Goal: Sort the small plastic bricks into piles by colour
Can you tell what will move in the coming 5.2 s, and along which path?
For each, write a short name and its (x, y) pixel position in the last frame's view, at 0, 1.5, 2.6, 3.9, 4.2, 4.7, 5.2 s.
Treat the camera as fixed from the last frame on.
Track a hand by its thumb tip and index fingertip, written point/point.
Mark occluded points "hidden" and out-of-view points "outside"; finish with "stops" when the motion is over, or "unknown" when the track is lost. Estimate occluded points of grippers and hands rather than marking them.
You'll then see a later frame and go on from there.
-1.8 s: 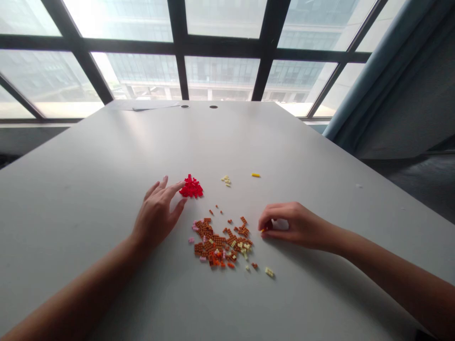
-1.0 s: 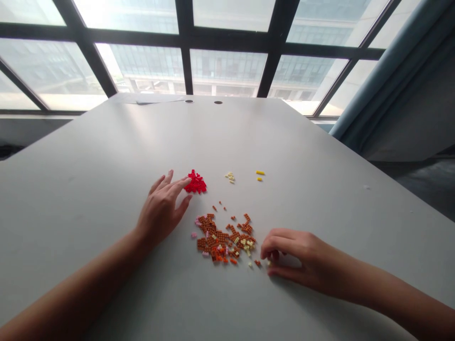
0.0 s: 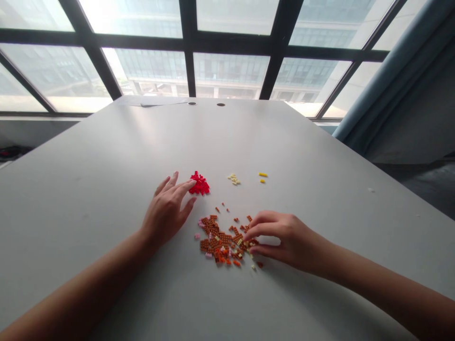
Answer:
tiny cream brick: hidden (248, 204) (249, 181) stops
bunch of cream bricks: hidden hidden (240, 249) hidden hidden hidden (254, 246)
left hand: (194, 197)/(196, 183) (217, 213)/(219, 215) (235, 260)/(236, 252) (236, 242)/(232, 249) (237, 245)/(233, 250) (229, 250)/(232, 251) (247, 250)/(241, 256)
right hand: (250, 250)/(245, 248) (250, 212)/(248, 211) (257, 256)/(253, 251) (262, 247)/(258, 250) (264, 249)/(259, 249) (263, 249)/(259, 251) (268, 240)/(261, 244)

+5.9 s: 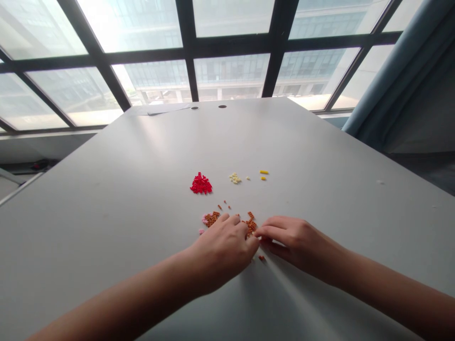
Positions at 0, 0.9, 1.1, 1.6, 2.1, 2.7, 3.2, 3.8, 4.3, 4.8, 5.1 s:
left hand: (242, 247)/(243, 249) (234, 176)/(237, 175) (230, 175)/(234, 174) (217, 235)/(221, 237) (225, 244)/(228, 249) (230, 249)/(229, 256) (221, 216)/(224, 219) (232, 181)/(234, 180) (222, 215)/(224, 218) (230, 226)/(230, 230) (246, 251)/(245, 248)
right hand: (261, 237)/(258, 244) (258, 238)/(253, 241) (258, 239)/(251, 238) (263, 236)/(255, 240) (237, 174)/(235, 175) (234, 177)/(237, 177) (249, 237)/(247, 243) (246, 179)/(248, 180) (254, 226)/(253, 228) (252, 232)/(253, 234) (255, 230)/(252, 235)

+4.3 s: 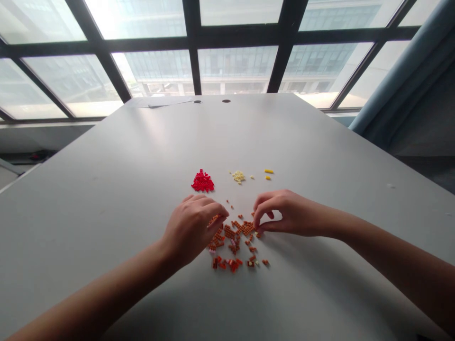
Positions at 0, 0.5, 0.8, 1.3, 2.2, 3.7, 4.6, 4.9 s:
small cream brick: (250, 263) (250, 263) (250, 263) (243, 225) (235, 178) hidden hidden hidden
pink brick: hidden hidden hidden hidden hidden (207, 220) (202, 215) (200, 213)
left hand: (224, 216)/(226, 219) (233, 227)/(233, 232) (249, 255)/(248, 251) (252, 257)/(250, 260) (233, 177)/(232, 177) (200, 215)/(203, 219) stops
right hand: (258, 229)/(257, 231) (255, 234)/(256, 236) (259, 233)/(255, 237) (244, 180)/(242, 181) (258, 271)/(258, 273) (223, 221)/(221, 223) (213, 216)/(213, 220) (217, 218)/(218, 221)

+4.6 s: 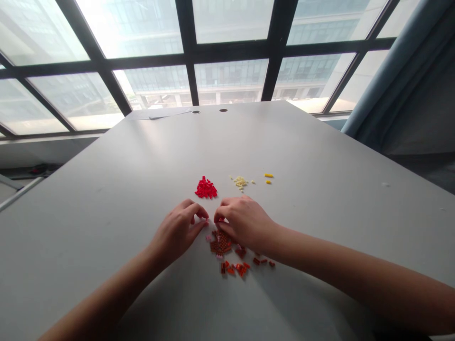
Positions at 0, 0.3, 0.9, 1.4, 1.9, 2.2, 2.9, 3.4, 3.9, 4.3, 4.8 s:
pink brick: (207, 221) (205, 220) (200, 218) (202, 218) (198, 217) (198, 217) (199, 214) hidden hidden hidden hidden
pink brick: (208, 240) (208, 240) (208, 240) (208, 240) (208, 240) (208, 240) (206, 226) (204, 217) hidden hidden hidden
left hand: (204, 220)/(205, 221) (204, 221)/(206, 223) (196, 216)/(196, 219) (197, 217)/(200, 219) (194, 220)/(196, 218) (194, 218)/(193, 220) (187, 210)/(190, 211) (198, 218)/(197, 218) (204, 219)/(203, 218) (209, 240)/(211, 239) (210, 237)/(212, 237)
right hand: (218, 221)/(218, 226) (222, 223)/(222, 226) (215, 227)/(215, 230) (217, 225)/(215, 231) (204, 212)/(197, 214) (209, 213)/(200, 212) (208, 240)/(205, 239) (212, 220)/(207, 219) (238, 234)/(235, 237) (219, 237)/(220, 240) (230, 240)/(226, 242)

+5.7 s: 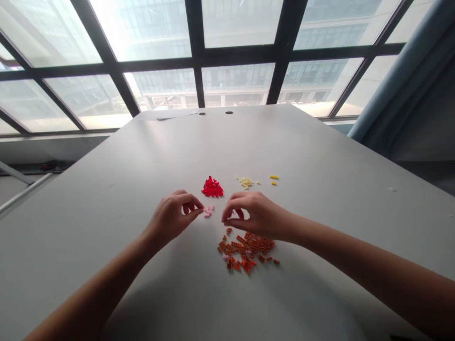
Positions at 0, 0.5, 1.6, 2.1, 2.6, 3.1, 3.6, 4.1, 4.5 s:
left hand: (202, 208)/(203, 211) (204, 209)/(203, 211) (207, 211)/(205, 207) (200, 207)/(201, 203) (199, 206)/(200, 200) (199, 206)/(201, 202) (201, 206)/(202, 204) (200, 205)/(201, 204) (207, 216)/(206, 201)
right hand: (226, 223)/(223, 225) (228, 257)/(227, 260) (254, 252)/(250, 256) (250, 250)/(248, 257) (231, 221)/(228, 223) (236, 255)/(236, 256) (244, 259)/(243, 261) (215, 213)/(214, 213) (227, 199)/(223, 200)

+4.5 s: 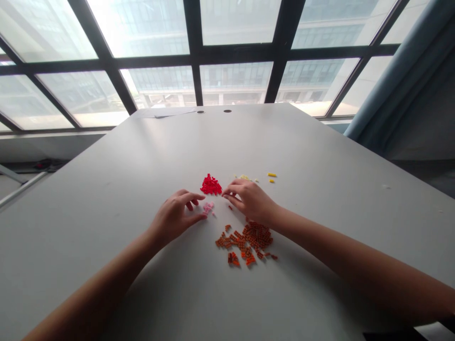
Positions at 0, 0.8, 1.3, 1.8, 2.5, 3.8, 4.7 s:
small orange brick: hidden hidden hidden hidden hidden (232, 266) (255, 204)
left hand: (206, 213)/(206, 199) (211, 215)/(211, 203) (214, 217)/(212, 203) (212, 215)/(212, 208) stops
right hand: (226, 197)/(222, 197) (261, 226)/(246, 224) (247, 243)/(241, 243) (243, 240)/(243, 239) (255, 198)/(252, 200) (255, 200)/(251, 196) (256, 204)/(255, 202)

